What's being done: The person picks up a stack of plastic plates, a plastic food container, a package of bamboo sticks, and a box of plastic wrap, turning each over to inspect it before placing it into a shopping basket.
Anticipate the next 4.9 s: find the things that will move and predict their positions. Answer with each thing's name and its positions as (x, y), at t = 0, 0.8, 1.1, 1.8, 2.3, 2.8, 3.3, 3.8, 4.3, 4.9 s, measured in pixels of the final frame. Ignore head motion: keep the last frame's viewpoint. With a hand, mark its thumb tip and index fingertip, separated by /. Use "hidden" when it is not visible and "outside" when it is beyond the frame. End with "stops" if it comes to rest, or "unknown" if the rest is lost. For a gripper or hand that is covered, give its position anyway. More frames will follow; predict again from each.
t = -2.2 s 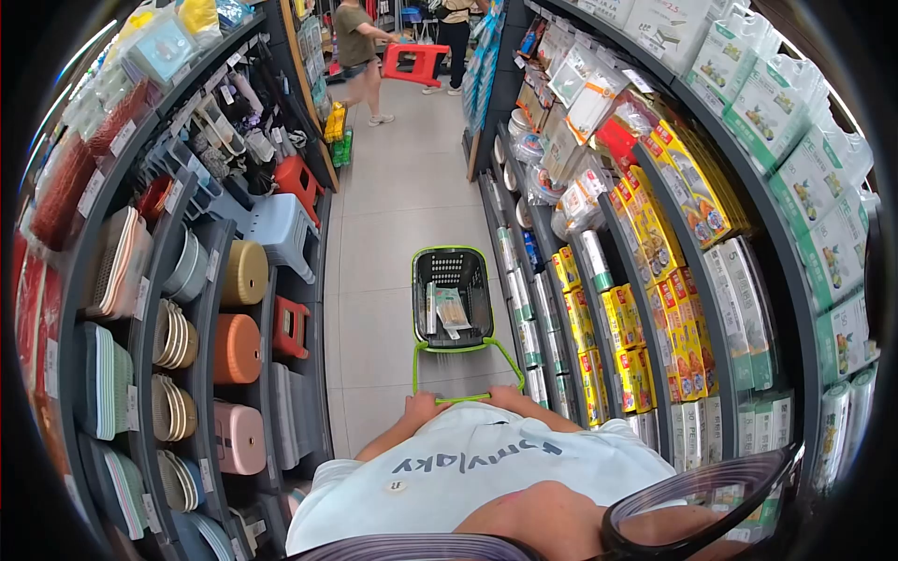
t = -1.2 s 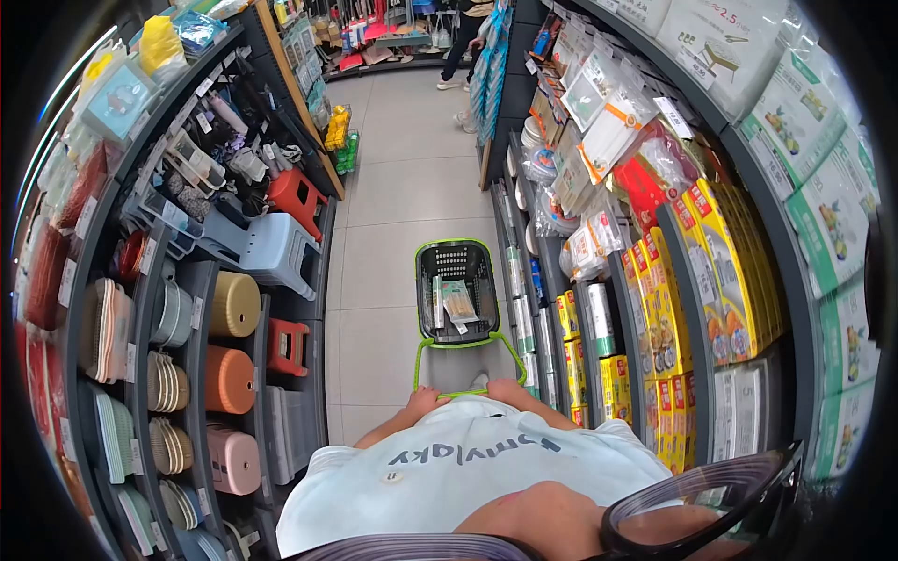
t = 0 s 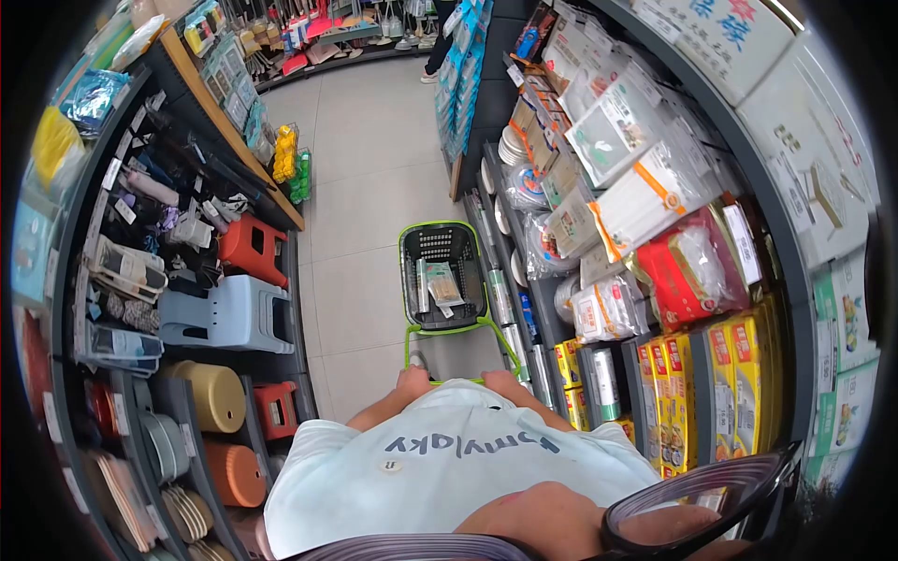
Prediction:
black shopping basket with green handle: (443, 279) (434, 158) (457, 119) (474, 83) (460, 126) stops
wrapped stack of plastic plates with blue label: (526, 187) (526, 187) (526, 187) (526, 187) (488, 147) (473, 116) (462, 85) (452, 76) (450, 84) (466, 94)
left hand: (440, 387)/(425, 384) (421, 318)/(405, 317) (425, 263)/(411, 273) (429, 223)/(424, 232) (425, 202)/(417, 205) (394, 73)/(427, 79) (433, 94)/(442, 96) (440, 93)/(440, 88) (454, 120)/(457, 116) (435, 96)/(443, 103)
right hand: (483, 385)/(487, 380) (456, 301)/(465, 309) (464, 265)/(474, 274) (515, 185)/(508, 187) (493, 159)/(491, 157) (528, 108)/(526, 108) (526, 74)/(516, 70) (471, 90)/(467, 89) (471, 96)/(468, 93) (521, 84)/(506, 87)

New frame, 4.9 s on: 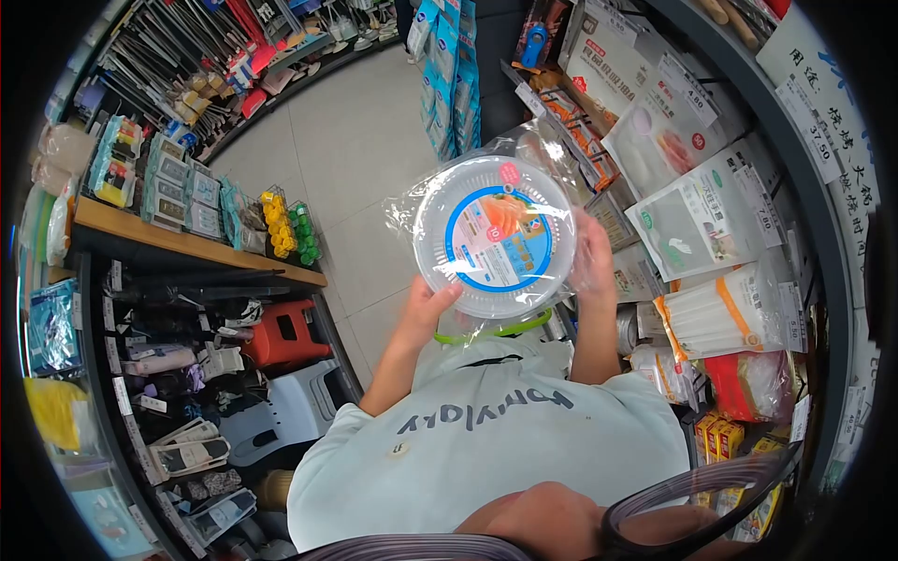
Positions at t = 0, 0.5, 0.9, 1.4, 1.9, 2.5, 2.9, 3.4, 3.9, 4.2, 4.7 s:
wrapped stack of plastic plates with blue label: (495, 236) (465, 213) (465, 212) (462, 211) (462, 210) (463, 211) (467, 214) (465, 211) (478, 206) (475, 206) (485, 211)
left hand: (457, 288)/(467, 267) (486, 285)/(485, 278) (486, 286)/(485, 273) (483, 286)/(482, 274) (485, 290)/(483, 271) (489, 292)/(493, 271) (490, 292)/(493, 273) (483, 292)/(483, 271) (471, 282)/(475, 266) (473, 281)/(478, 268) (488, 272)/(492, 271)
right hand: (584, 221)/(554, 206) (506, 271)/(498, 238) (507, 266)/(496, 244) (511, 266)/(499, 276) (515, 265)/(510, 286) (518, 264)/(516, 289) (521, 263)/(517, 288) (518, 264)/(515, 282) (527, 259)/(524, 279) (528, 259)/(519, 274) (524, 230)/(512, 220)

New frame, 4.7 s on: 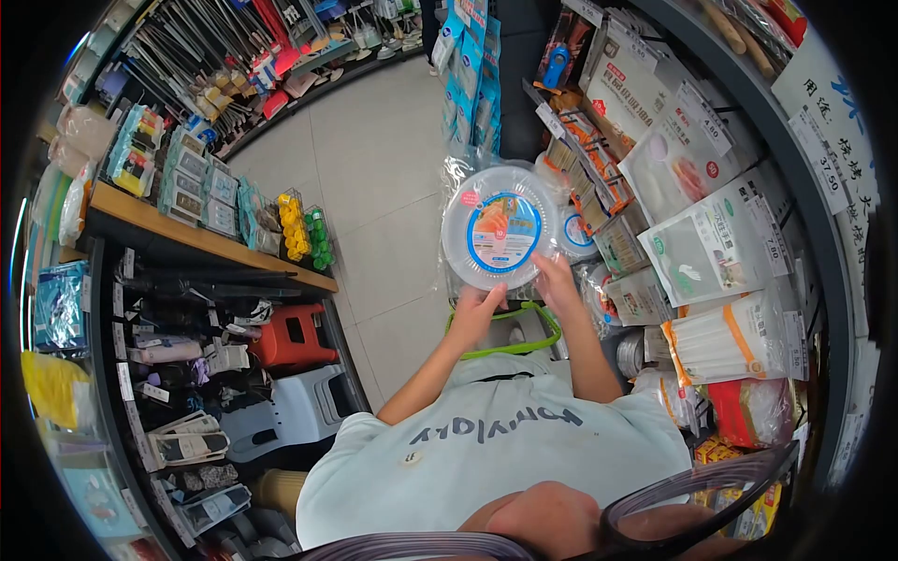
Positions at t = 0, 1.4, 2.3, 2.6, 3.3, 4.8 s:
black shopping basket with green handle: (511, 300) (481, 267) (470, 300) (494, 314) (531, 369) (531, 492)
wrapped stack of plastic plates with blue label: (501, 229) hidden (485, 283) stops
left hand: (502, 290)/(505, 289) (463, 352)/(458, 358) (457, 397)/(444, 393) (499, 425)/(485, 421) (538, 471)/(532, 464) (542, 553)/(525, 545)
right hand: (538, 251)/(527, 240) (508, 339)/(517, 340) (493, 398)/(508, 392) (533, 416)/(545, 406) (576, 447)/(582, 440) (566, 546)/(578, 529)

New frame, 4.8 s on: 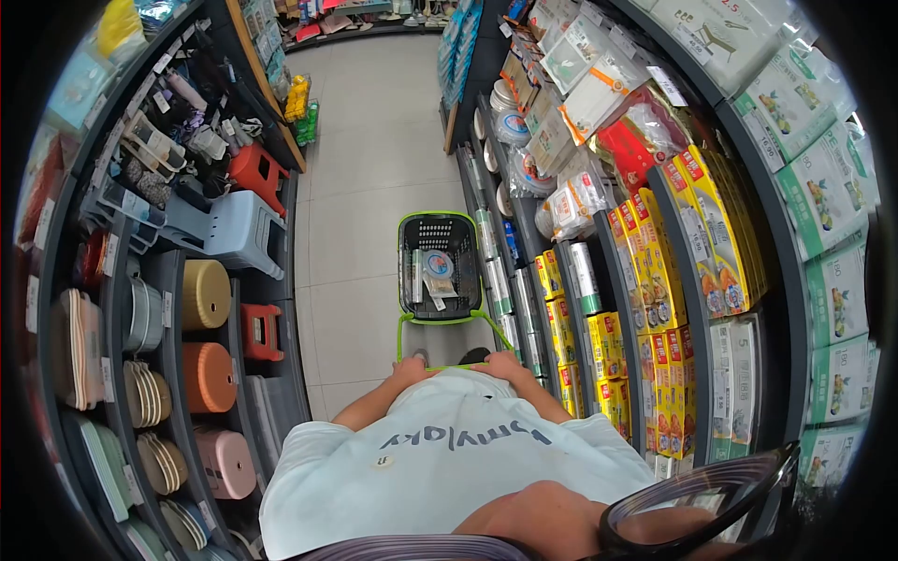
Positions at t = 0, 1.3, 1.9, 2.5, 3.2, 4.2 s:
black shopping basket with green handle: (439, 268) (493, 353) (472, 396) (476, 442) (518, 486) (520, 503)
left hand: (441, 373)/(422, 369) (479, 440)/(467, 436) (452, 485)/(438, 479) (459, 514)/(442, 508) (508, 549)/(489, 545) (483, 559)/(469, 554)
right hand: (473, 369)/(487, 361) (519, 438)/(532, 431) (486, 484)/(501, 478) (490, 512)/(503, 504) (533, 541)/(543, 528) outside/(527, 554)

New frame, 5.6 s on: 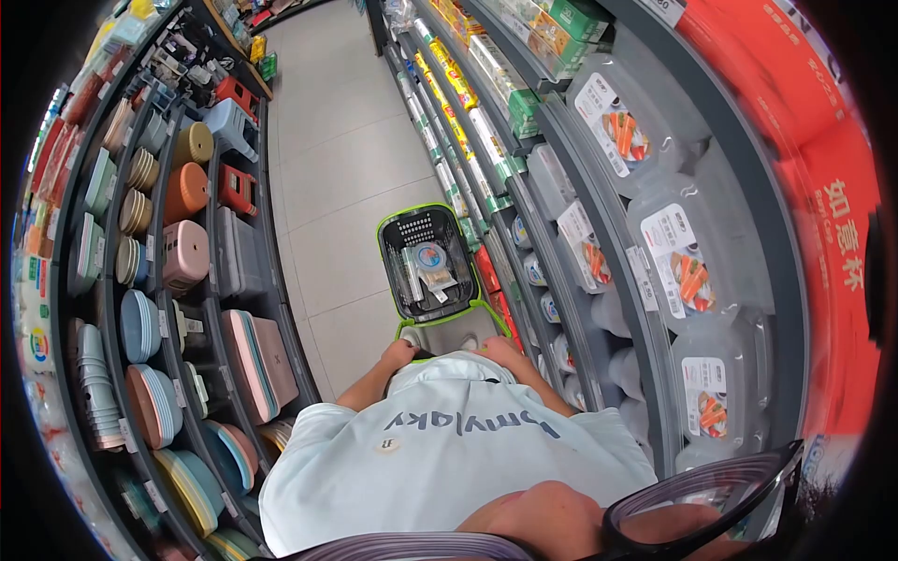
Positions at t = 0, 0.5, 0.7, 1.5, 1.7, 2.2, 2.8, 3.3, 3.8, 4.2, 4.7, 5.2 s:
black shopping basket with green handle: (428, 264) (411, 289) (401, 295) (425, 317) (434, 317) (438, 353) stops
clear plastic food container pack: (716, 396) (716, 396) (716, 396) (716, 396) (716, 396) (716, 396) (722, 393) (717, 398) (716, 410) (688, 457) (490, 367) (421, 361)
left hand: (419, 348)/(412, 352) (402, 372)/(396, 376) (395, 388)/(391, 394) (409, 411)/(408, 406) (419, 409)/(419, 404) (603, 394)/(620, 373) (701, 378)/(730, 336) (692, 385)/(719, 364) (683, 418)/(713, 373) (634, 484)/(664, 445) (395, 444)/(339, 384) (339, 447)/(282, 394)
right hand: (472, 354)/(487, 351) (450, 384)/(469, 385) (443, 407)/(460, 406) (471, 412)/(479, 411) (482, 413)/(489, 407) (683, 480)/(699, 475) (711, 454)/(739, 454) (705, 463)/(728, 461) (682, 480)/(714, 482) (656, 521)/(689, 537) (560, 436)/(637, 404) (501, 427)/(567, 352)

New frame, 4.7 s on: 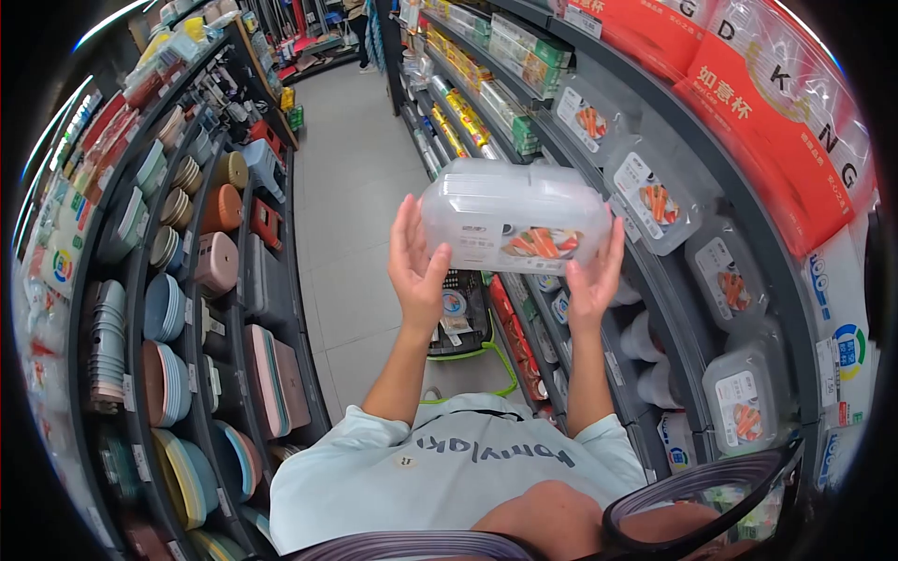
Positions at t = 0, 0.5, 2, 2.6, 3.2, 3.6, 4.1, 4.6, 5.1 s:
black shopping basket with green handle: (456, 311) (456, 311) (456, 311) (456, 311) (456, 311) (456, 311) (414, 293) (401, 287) (390, 287)
clear plastic food container pack: (514, 217) (466, 215) (484, 236) (433, 236) (465, 260) (460, 314) (464, 369) (452, 330) (418, 289)
left hand: (451, 248)/(416, 200) (402, 261)/(366, 218) (430, 245)/(423, 227) (431, 251)/(470, 234) (435, 266)/(425, 261) (432, 357)/(426, 360) (435, 409)/(428, 409) (408, 411)/(408, 408) (406, 397)/(407, 394)
right hand: (574, 262)/(619, 217) (528, 246)/(560, 190) (523, 303)/(544, 227) (459, 291)/(479, 231) (501, 266)/(520, 248) (487, 315)/(495, 317) (479, 363)/(493, 366) (465, 346)/(468, 348) (434, 387)/(441, 384)

